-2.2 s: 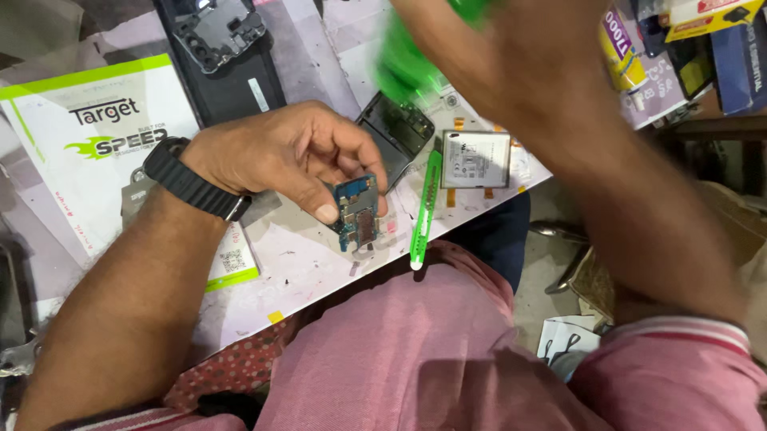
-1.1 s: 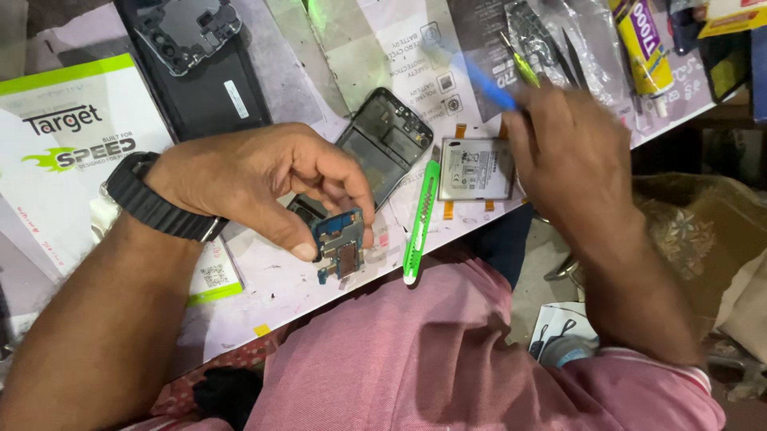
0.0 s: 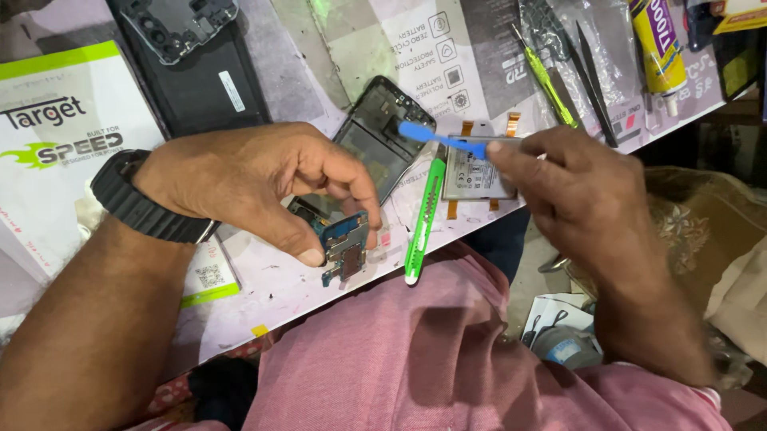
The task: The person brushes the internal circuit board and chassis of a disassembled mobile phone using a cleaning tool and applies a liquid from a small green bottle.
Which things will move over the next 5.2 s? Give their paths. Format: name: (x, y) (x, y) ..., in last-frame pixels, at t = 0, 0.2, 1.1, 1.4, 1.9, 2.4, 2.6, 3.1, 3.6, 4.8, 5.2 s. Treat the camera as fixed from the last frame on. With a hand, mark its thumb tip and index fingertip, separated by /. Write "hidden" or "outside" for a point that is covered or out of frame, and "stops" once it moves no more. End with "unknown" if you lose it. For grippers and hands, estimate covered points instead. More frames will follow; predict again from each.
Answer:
blue toothbrush: (482, 148) (481, 152) (486, 146) (487, 146) (485, 147) (472, 144) (478, 143) (507, 141) (492, 148) (465, 133) (480, 120)
right hand: (510, 168)/(492, 153) (507, 166)/(486, 151) (537, 179)/(503, 148) (533, 171)/(498, 147) (515, 159)/(501, 143) (510, 161)/(490, 143) (511, 163)/(494, 146) (533, 156)/(514, 139) (529, 172)/(503, 149) (493, 153)/(477, 129) (494, 146)/(483, 121)

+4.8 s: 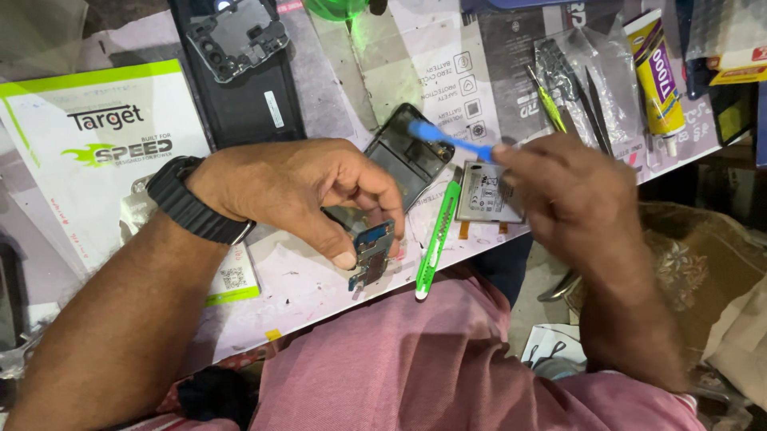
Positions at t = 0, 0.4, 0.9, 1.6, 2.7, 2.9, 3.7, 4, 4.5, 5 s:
blue toothbrush: (487, 152) (501, 141) (482, 156) (513, 160) (505, 164) (506, 163) (503, 165) (525, 155) (505, 166) (493, 160)
left hand: (348, 276)/(396, 249) (350, 277)/(401, 250) (354, 275)/(405, 245) (351, 266)/(401, 243) (349, 266)/(397, 241) (349, 266)/(398, 239) (352, 265)/(400, 234) (350, 266)/(399, 236) stops
right hand: (510, 172)/(498, 149) (511, 165)/(504, 142) (496, 171)/(488, 149) (543, 179)/(531, 162) (550, 186)/(521, 162) (553, 187)/(523, 165) (552, 184)/(522, 166) (555, 184)/(531, 157) (550, 189)/(524, 168) (535, 184)/(513, 166)

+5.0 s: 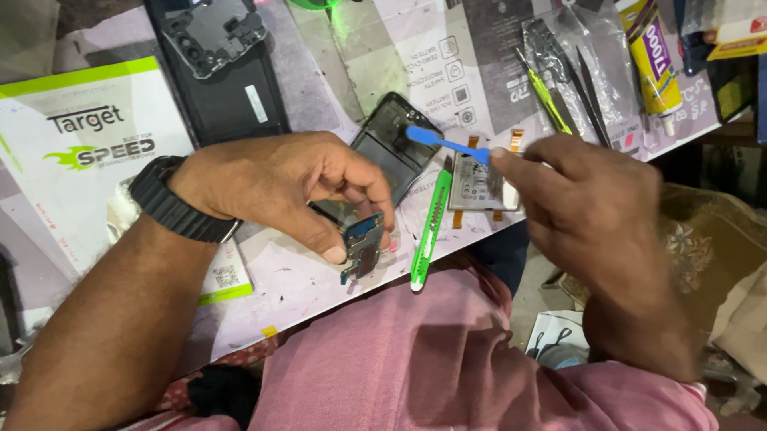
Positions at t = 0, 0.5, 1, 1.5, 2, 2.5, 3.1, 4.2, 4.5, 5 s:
blue toothbrush: (485, 156) (479, 153) (484, 162) (494, 160) (501, 156) (492, 165) (491, 173) (459, 140) (460, 144) (461, 149)
right hand: (529, 179)/(505, 162) (513, 173)/(494, 156) (518, 182)/(498, 165) (523, 171)/(504, 158) (540, 183)/(516, 163) (540, 195)/(514, 168) (512, 182)/(487, 158) (495, 155)/(478, 144) (494, 162)/(469, 150) (489, 172)/(473, 152)

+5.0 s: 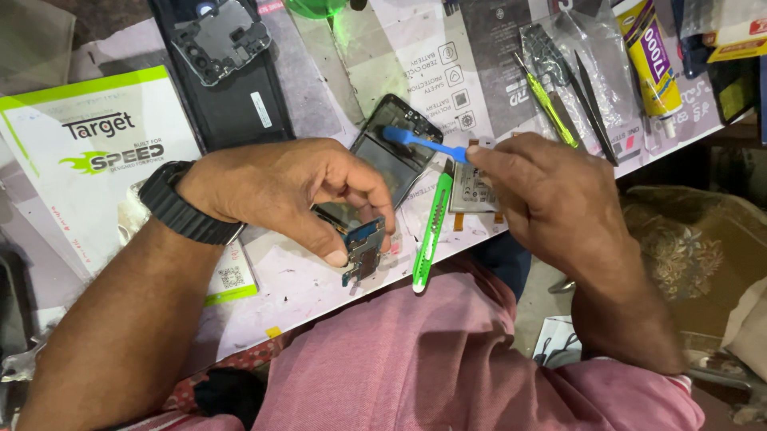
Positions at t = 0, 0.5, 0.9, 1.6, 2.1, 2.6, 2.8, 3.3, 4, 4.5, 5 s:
blue toothbrush: (461, 153) (481, 158) (493, 161) (496, 157) (494, 160) (491, 157) (487, 169) (478, 150) (480, 123) (466, 141) (489, 167)
right hand: (490, 176)/(473, 156) (512, 174)/(492, 155) (543, 185)/(516, 163) (540, 167)/(515, 162) (540, 164)/(511, 161) (537, 169)/(510, 166) (534, 185)/(507, 170) (521, 173)/(489, 159) (503, 144)/(489, 126) (495, 160)/(477, 140) (516, 188)/(501, 171)

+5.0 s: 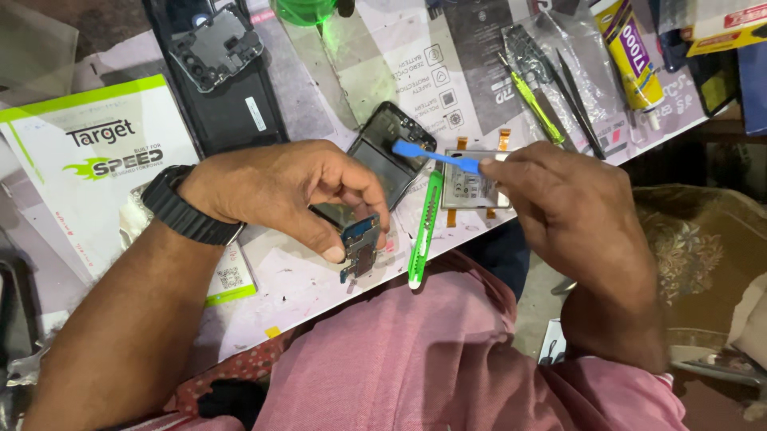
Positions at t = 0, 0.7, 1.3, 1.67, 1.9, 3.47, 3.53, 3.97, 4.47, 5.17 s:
green spray bottle: (304, 11) hidden hidden hidden hidden hidden hidden (466, 293) (441, 296) (431, 304)
blue toothbrush: (472, 165) (493, 104) (536, 111) (524, 97) (524, 103) (506, 112) stops
blue phone circuit board: (360, 248) (371, 246) (378, 247) (374, 245) (374, 246) (367, 245) (365, 241) (368, 230) stops
left hand: (338, 269)/(385, 237) (345, 264)/(396, 230) (350, 260)/(405, 220) (345, 258)/(402, 218) (343, 259)/(401, 218) (335, 256)/(393, 217) (334, 254)/(391, 215) (337, 240)/(392, 205) stops
right hand: (504, 186)/(488, 171) (525, 138)/(521, 110) (556, 154)/(551, 133) (545, 145)/(544, 123) (537, 140)/(537, 118) unknown

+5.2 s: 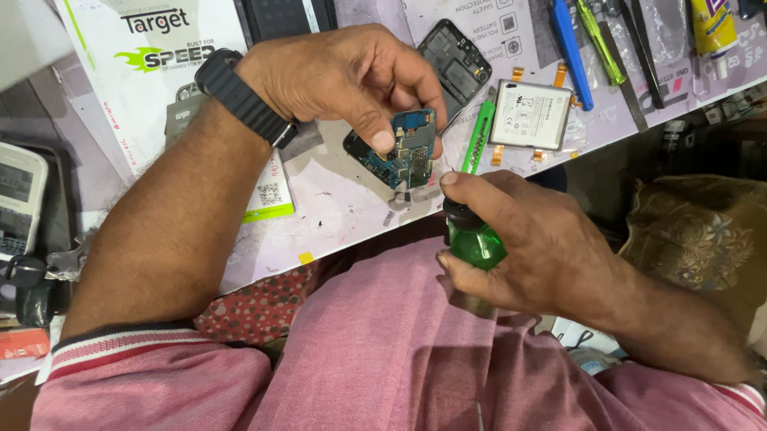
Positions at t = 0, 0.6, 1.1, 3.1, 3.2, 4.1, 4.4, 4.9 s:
green spray bottle: (473, 237) (488, 231) (512, 211) outside outside hidden hidden hidden
blue toothbrush: (569, 42) (569, 42) (569, 42) (569, 42) (569, 42) (497, 146) (469, 155) (489, 144)
left hand: (383, 153)/(438, 127) (385, 156)/(440, 131) (387, 157)/(442, 132) (384, 156)/(436, 136) (384, 150)/(439, 130) (398, 145)/(447, 123) stops
right hand: (449, 261)/(457, 180) (454, 256)/(475, 172) (465, 240)/(509, 150) unknown

